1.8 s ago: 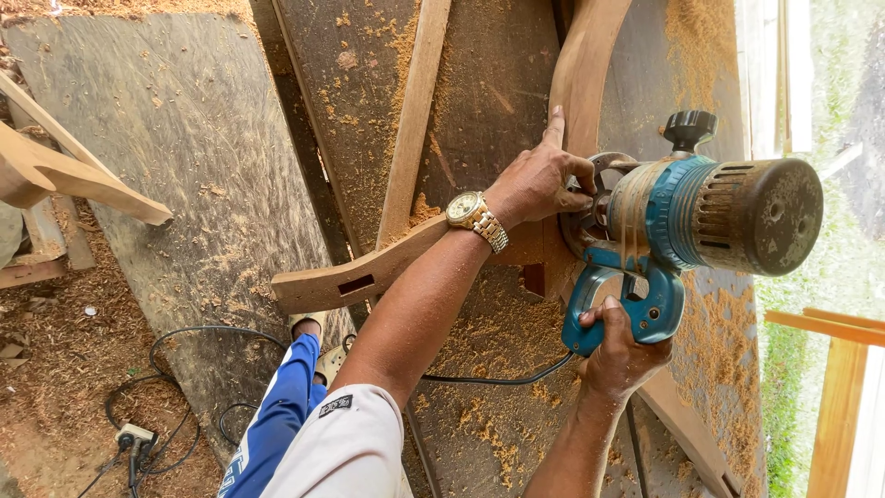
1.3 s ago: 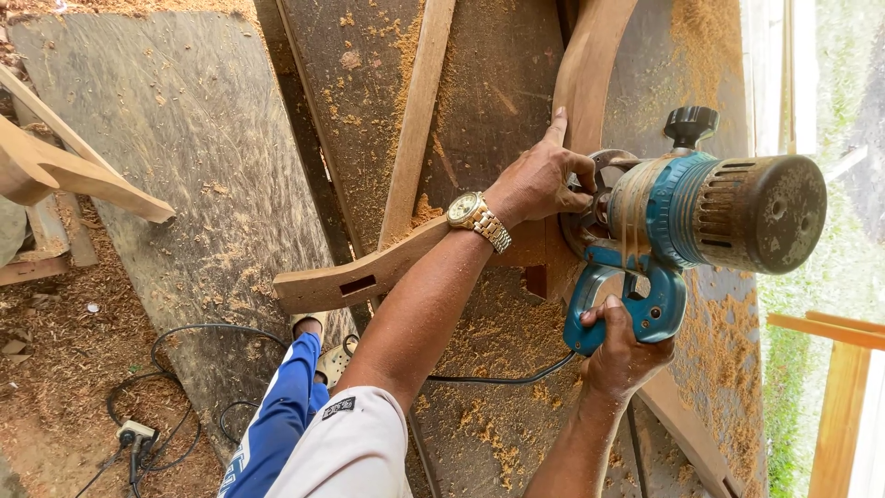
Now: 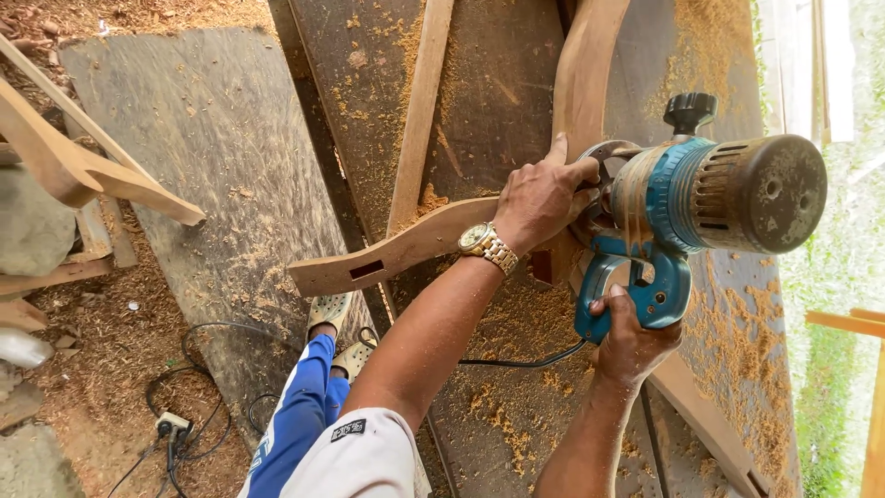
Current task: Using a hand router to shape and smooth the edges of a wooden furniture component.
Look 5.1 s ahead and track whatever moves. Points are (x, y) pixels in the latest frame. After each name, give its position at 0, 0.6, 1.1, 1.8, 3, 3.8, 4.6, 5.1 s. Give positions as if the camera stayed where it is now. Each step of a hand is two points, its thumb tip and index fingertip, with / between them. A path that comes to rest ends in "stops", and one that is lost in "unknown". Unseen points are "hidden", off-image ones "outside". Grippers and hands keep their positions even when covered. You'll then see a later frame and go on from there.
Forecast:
teal electric hand router: (683, 203) (677, 209) (680, 205) (677, 208) (671, 191) stops
left hand: (597, 191)/(592, 177) (597, 194)/(592, 180) (594, 191)/(589, 176) (591, 188)/(584, 179) (579, 182)/(573, 165) (572, 187)/(562, 177) (577, 190)/(569, 174) (578, 193)/(572, 177)
right hand: (615, 287)/(641, 276) (613, 291)/(636, 277) (614, 283)/(634, 271) (615, 291)/(634, 277) (611, 285)/(623, 274) (600, 288)/(625, 273) stops

